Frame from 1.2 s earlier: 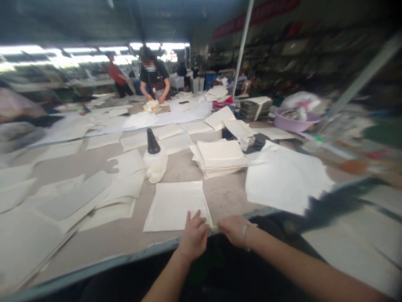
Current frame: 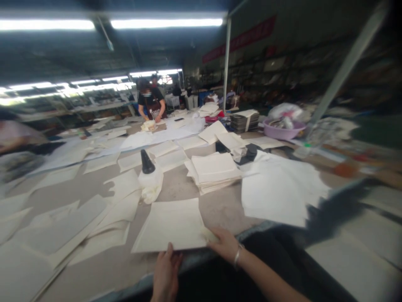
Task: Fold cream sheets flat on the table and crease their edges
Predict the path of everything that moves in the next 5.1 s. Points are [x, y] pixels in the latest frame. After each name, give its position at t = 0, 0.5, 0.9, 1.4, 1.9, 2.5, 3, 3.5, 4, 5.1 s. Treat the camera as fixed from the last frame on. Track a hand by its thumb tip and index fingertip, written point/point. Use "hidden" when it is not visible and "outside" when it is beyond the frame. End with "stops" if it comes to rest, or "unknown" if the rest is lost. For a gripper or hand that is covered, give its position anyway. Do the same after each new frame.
cream folded sheet: [173, 225] [168, 264] [175, 225] [173, 222] [170, 223] [169, 233] [173, 228] [176, 223] [166, 241] [167, 239]
flat cream creasing stick: [209, 235] [223, 211] [221, 220] [229, 214] [229, 214] [229, 214] [227, 215] [234, 203] [198, 203] [195, 205]
left hand: [172, 244]/[172, 243] [149, 247]/[153, 245] [165, 211]/[168, 204] [185, 282]/[181, 257] [177, 284]/[171, 262] [146, 263]/[145, 258] unknown
right hand: [209, 243]/[204, 231] [228, 217]/[222, 207] [228, 220]/[220, 213] [171, 272]/[167, 246] [195, 242]/[192, 221] [199, 230]/[197, 225] [232, 206]/[234, 205] [239, 215]/[239, 193] [202, 205]/[202, 207] [200, 210]/[198, 209]

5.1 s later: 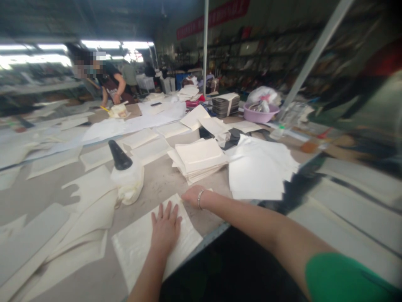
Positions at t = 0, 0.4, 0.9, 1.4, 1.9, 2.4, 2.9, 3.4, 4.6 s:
flat cream creasing stick: [183, 198] [188, 211] [191, 223] [182, 196] [183, 198] [192, 221] [192, 228] [193, 225] [195, 226]
right hand: [190, 202]/[187, 202] [194, 213]/[191, 211] [203, 229]/[198, 227] [187, 197]/[185, 197] [189, 203]/[186, 202] [201, 228]/[196, 225] [203, 236]/[197, 234] [201, 230]/[198, 229] [202, 231]/[200, 231]

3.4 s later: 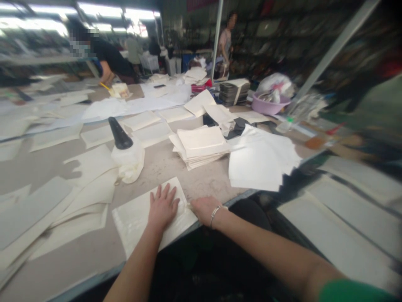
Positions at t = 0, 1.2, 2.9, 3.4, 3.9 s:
cream folded sheet: [153, 217] [153, 217] hidden [161, 210] [161, 211]
flat cream creasing stick: [190, 206] [191, 207] [211, 199] [182, 180] [177, 178]
left hand: [177, 200]/[175, 188] [181, 207]/[175, 188] unknown
right hand: [196, 211]/[194, 210] [198, 212]/[195, 211] [216, 203]/[211, 202] [185, 184]/[184, 184] [181, 181]/[180, 181]

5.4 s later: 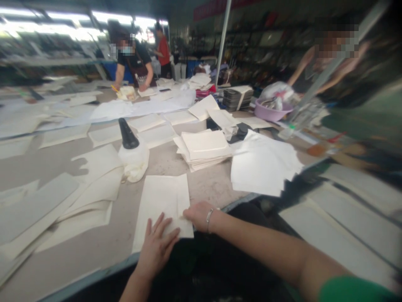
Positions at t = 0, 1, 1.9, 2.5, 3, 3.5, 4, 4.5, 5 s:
flat cream creasing stick: [183, 216] [194, 216] [188, 190] [190, 191] [191, 193] [192, 196] [192, 193] [193, 196] [196, 211]
left hand: [172, 238]/[179, 231] [151, 213]/[145, 210] [179, 242]/[189, 220] [177, 238]/[189, 221] [182, 238]/[189, 220] stops
right hand: [191, 222]/[189, 219] [197, 219]/[196, 220] [193, 192]/[192, 193] [196, 193]/[194, 194] [199, 197]/[196, 197] [198, 195]/[197, 197] [197, 195]/[197, 196] [201, 199]/[198, 198] [207, 216]/[202, 214]

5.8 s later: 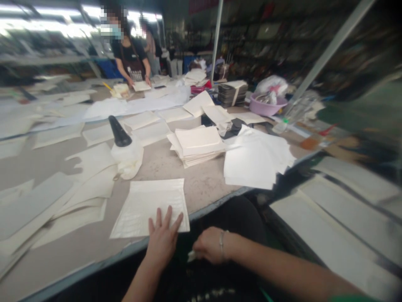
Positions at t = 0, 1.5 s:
flat cream creasing stick: [192, 256] [198, 204]
left hand: [173, 230]/[182, 213] [185, 215]/[188, 203]
right hand: [202, 253]/[200, 252] [206, 205]/[203, 206]

